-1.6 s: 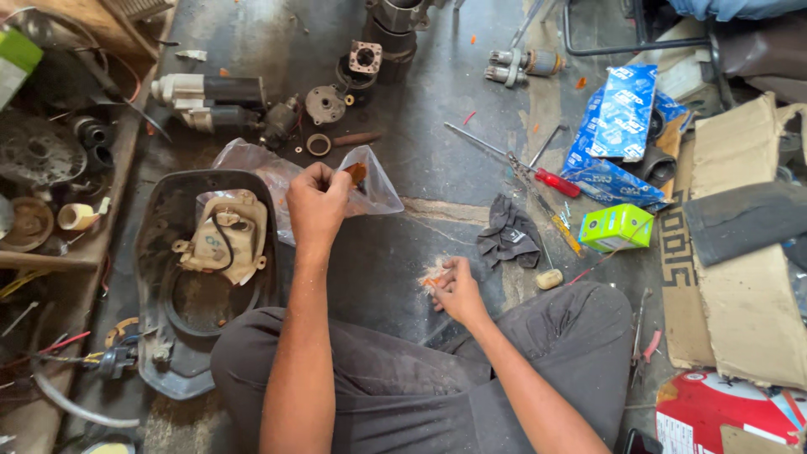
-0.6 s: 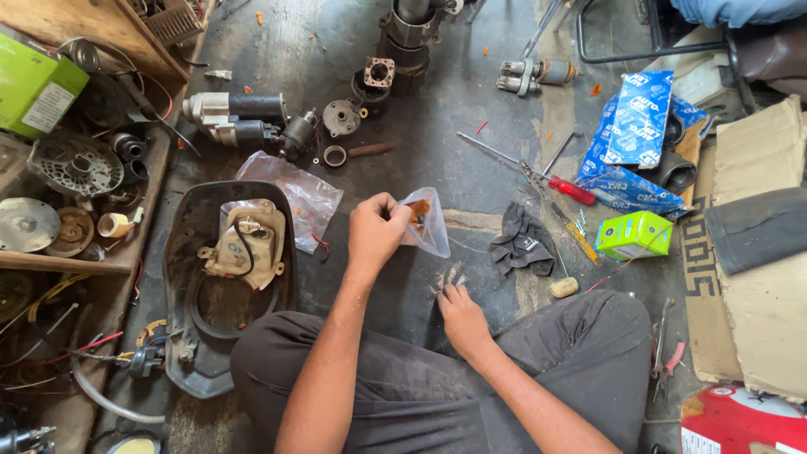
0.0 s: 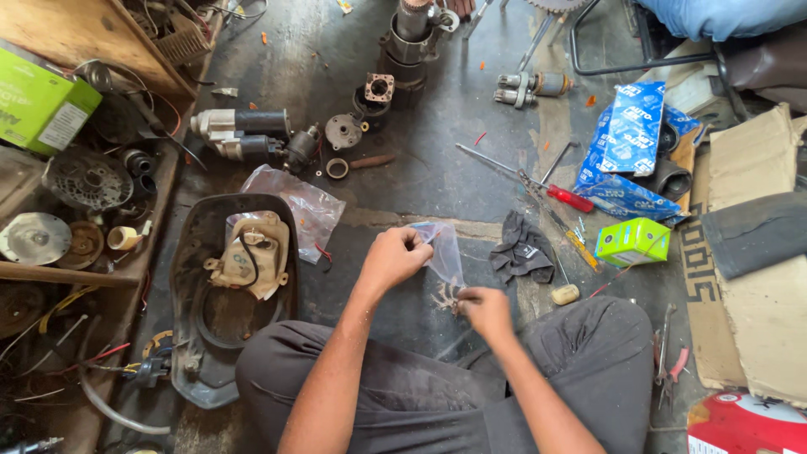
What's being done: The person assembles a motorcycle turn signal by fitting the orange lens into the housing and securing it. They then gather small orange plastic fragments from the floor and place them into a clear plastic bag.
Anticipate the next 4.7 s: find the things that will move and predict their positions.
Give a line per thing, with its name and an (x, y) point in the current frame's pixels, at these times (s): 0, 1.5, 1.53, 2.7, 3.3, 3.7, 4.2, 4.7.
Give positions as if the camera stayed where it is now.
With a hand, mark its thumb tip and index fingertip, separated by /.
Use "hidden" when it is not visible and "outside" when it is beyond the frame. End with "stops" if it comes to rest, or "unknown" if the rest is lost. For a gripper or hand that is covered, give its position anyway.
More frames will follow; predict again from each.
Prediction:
small clear plastic bag with orange fragments: (438, 250) (429, 244) (429, 245) (424, 244) (428, 245) (432, 244) (420, 236) (419, 231)
left hand: (426, 248)/(416, 254) (414, 231)/(402, 242) (414, 231)/(402, 242) (408, 228)/(398, 237) (414, 231)/(403, 242) (414, 234)/(403, 244) (404, 224)/(389, 237) (399, 222)/(387, 235)
right hand: (459, 302)/(457, 292) (444, 308)/(441, 294) (444, 306)/(442, 291) (450, 314)/(446, 307) (479, 270)/(476, 262) (461, 242)/(456, 230) (465, 317)/(454, 291) (469, 320)/(460, 299)

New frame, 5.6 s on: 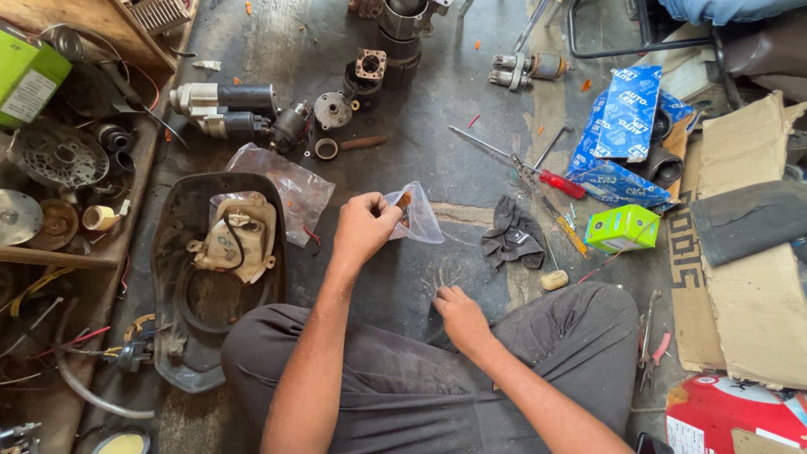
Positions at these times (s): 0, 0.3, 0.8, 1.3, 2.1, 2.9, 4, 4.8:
small clear plastic bag with orange fragments: (415, 213) (415, 214) (417, 214) (411, 211) (421, 222) (419, 224) (423, 223) (425, 232)
right hand: (444, 311)/(437, 304) (443, 310)/(437, 305) (464, 274)/(464, 265) (423, 216)/(424, 205) (459, 305)/(450, 287) (444, 306)/(437, 291) (448, 290)/(445, 282) (471, 228)/(471, 220)

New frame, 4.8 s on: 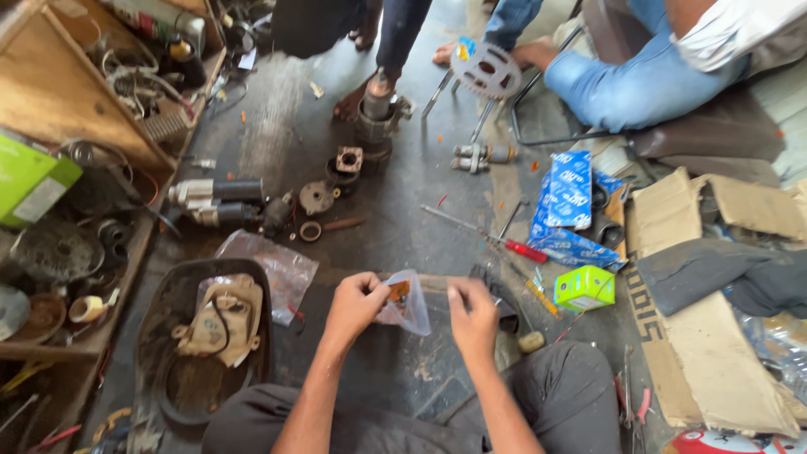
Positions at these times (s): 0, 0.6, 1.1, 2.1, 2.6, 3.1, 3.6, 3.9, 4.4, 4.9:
small clear plastic bag with orange fragments: (403, 303) (397, 291) (393, 294) (403, 297) (395, 295) (322, 255) (306, 253) (315, 253) (314, 254) (272, 244)
black cloth rag: (499, 300) (499, 300) (499, 300) (499, 300) (499, 300) (499, 300) (448, 246) (370, 183) (356, 241) (352, 288)
left hand: (384, 287)/(377, 301) (376, 282)/(370, 296) (375, 283)/(369, 297) (391, 284)/(375, 301) (373, 280)/(368, 293) (296, 259)/(299, 268) (280, 261)/(281, 275) (291, 260)/(292, 273) (285, 260)/(285, 275) (247, 262)/(251, 274)
right hand: (446, 296)/(445, 289) (415, 384)/(408, 369) (422, 387)/(413, 376) (443, 335)/(443, 327) (444, 306)/(442, 298) (449, 337)/(453, 326) (464, 249)/(459, 237) (368, 195)/(371, 180) (368, 242)/(354, 224) (366, 294)/(343, 289)

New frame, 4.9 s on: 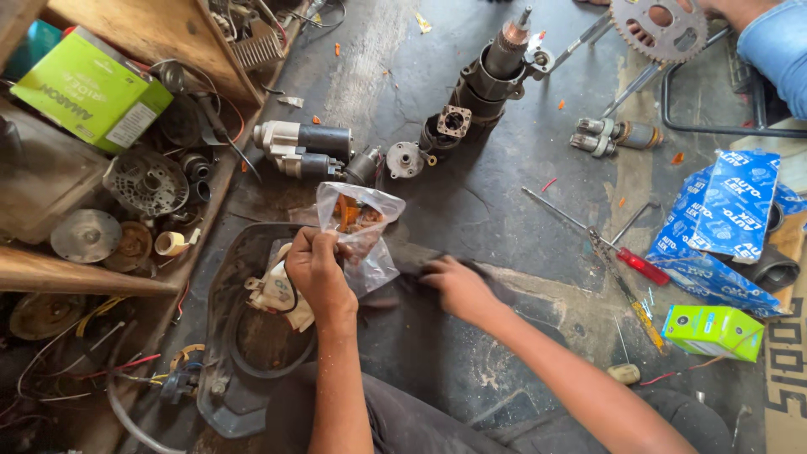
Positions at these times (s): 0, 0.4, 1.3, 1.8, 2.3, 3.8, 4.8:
small clear plastic bag with orange fragments: (357, 217) (371, 222) (399, 225) (472, 275) (470, 286) (450, 278) (449, 279)
black cloth rag: (435, 280) (454, 219) (514, 296) (527, 326) (550, 364) (690, 357) (687, 364)
small lime green box: (712, 332) (712, 332) (712, 332) (712, 332) (712, 332) (733, 340) (753, 349)
flat yellow-ended blade tool: (642, 318) (642, 318) (642, 318) (642, 318) (642, 318) (695, 310) outside
left hand: (328, 232)/(331, 248) (337, 227)/(338, 243) (369, 229)/(368, 247) (443, 262)/(431, 275) (445, 271)/(435, 282) (424, 266)/(416, 282) (422, 266)/(415, 280)
right hand: (443, 280)/(419, 268) (442, 238)/(431, 213) (512, 305)/(498, 287) (524, 328)/(511, 308) (527, 342)/(517, 326) (646, 330)/(655, 324) (650, 351)/(655, 350)

